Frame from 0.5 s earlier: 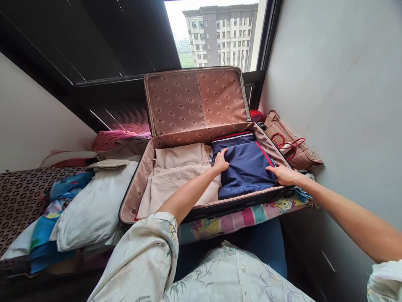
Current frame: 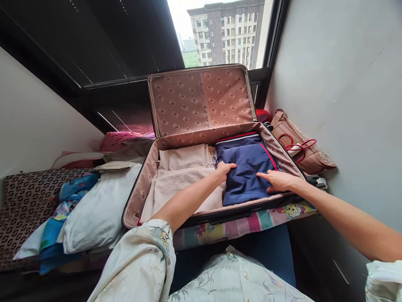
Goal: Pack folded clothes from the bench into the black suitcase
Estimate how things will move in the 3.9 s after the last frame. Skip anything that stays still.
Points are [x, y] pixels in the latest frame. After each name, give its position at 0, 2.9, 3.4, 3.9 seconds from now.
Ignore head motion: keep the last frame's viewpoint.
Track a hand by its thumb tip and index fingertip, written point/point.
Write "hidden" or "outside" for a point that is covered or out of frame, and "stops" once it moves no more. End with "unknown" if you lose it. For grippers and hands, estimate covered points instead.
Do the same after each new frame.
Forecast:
beige garment: [116, 166] hidden [147, 151] [130, 151]

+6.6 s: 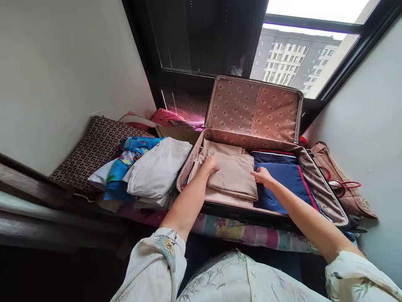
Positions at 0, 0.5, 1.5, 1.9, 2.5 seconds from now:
beige garment: [231, 174] [230, 173] [235, 174] [241, 159] [227, 152]

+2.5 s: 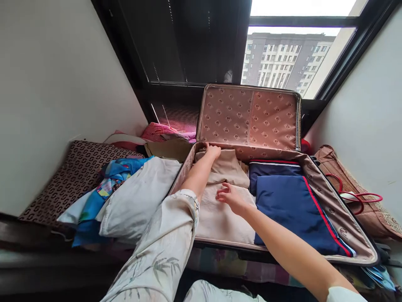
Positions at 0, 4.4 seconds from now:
beige garment: [223, 166] [214, 166]
left hand: [218, 155]/[222, 151] [226, 188]/[220, 181]

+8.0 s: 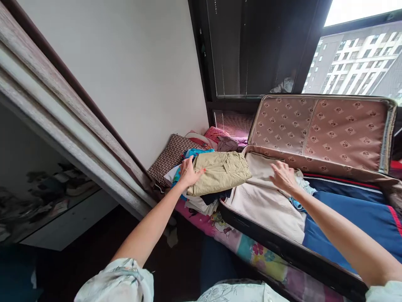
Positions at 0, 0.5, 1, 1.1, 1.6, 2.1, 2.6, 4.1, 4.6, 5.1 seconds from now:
khaki shorts: [220, 172] [216, 164] [293, 186] [314, 197] [316, 192] [311, 191] stops
plain navy shorts: [215, 197] [215, 197] [215, 197] [215, 197] [215, 197] [215, 197] [215, 197] [234, 167] [304, 194] [292, 209]
right hand: [271, 176]/[270, 166] [240, 163]/[236, 162] [313, 150]/[314, 146] [330, 156]/[332, 152] [328, 174]/[339, 163] [305, 194]/[308, 185] [307, 195]/[309, 188] [314, 202]/[312, 195] [313, 189]/[302, 176] [307, 211]/[305, 195]

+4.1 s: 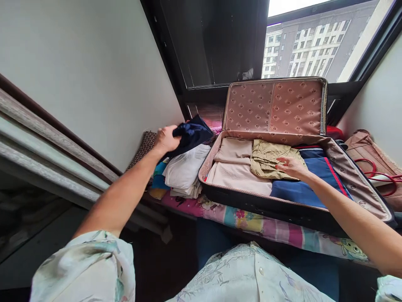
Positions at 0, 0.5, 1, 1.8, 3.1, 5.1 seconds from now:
plain navy shorts: [192, 136] [251, 150] [255, 171] [261, 177] [260, 175] [259, 174]
left hand: [180, 138]/[179, 131] [231, 144]/[229, 146] [237, 167]/[239, 166] [249, 196]/[257, 172] [230, 173]/[230, 173] unknown
right hand: [275, 165]/[274, 161] [266, 151]/[262, 145] [270, 173]/[269, 162] [264, 184]/[262, 170] [276, 168]/[271, 151] [279, 176]/[280, 163]

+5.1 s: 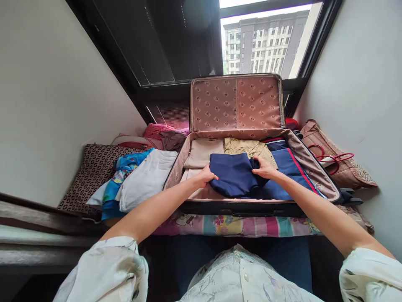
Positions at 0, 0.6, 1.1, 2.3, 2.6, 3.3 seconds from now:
plain navy shorts: [234, 174] [230, 177] [225, 179] stops
right hand: [252, 172]/[252, 159] [248, 174]/[245, 167] [235, 186]/[228, 171] [236, 187]/[231, 177] [236, 186]/[231, 177] [196, 169]/[189, 165]

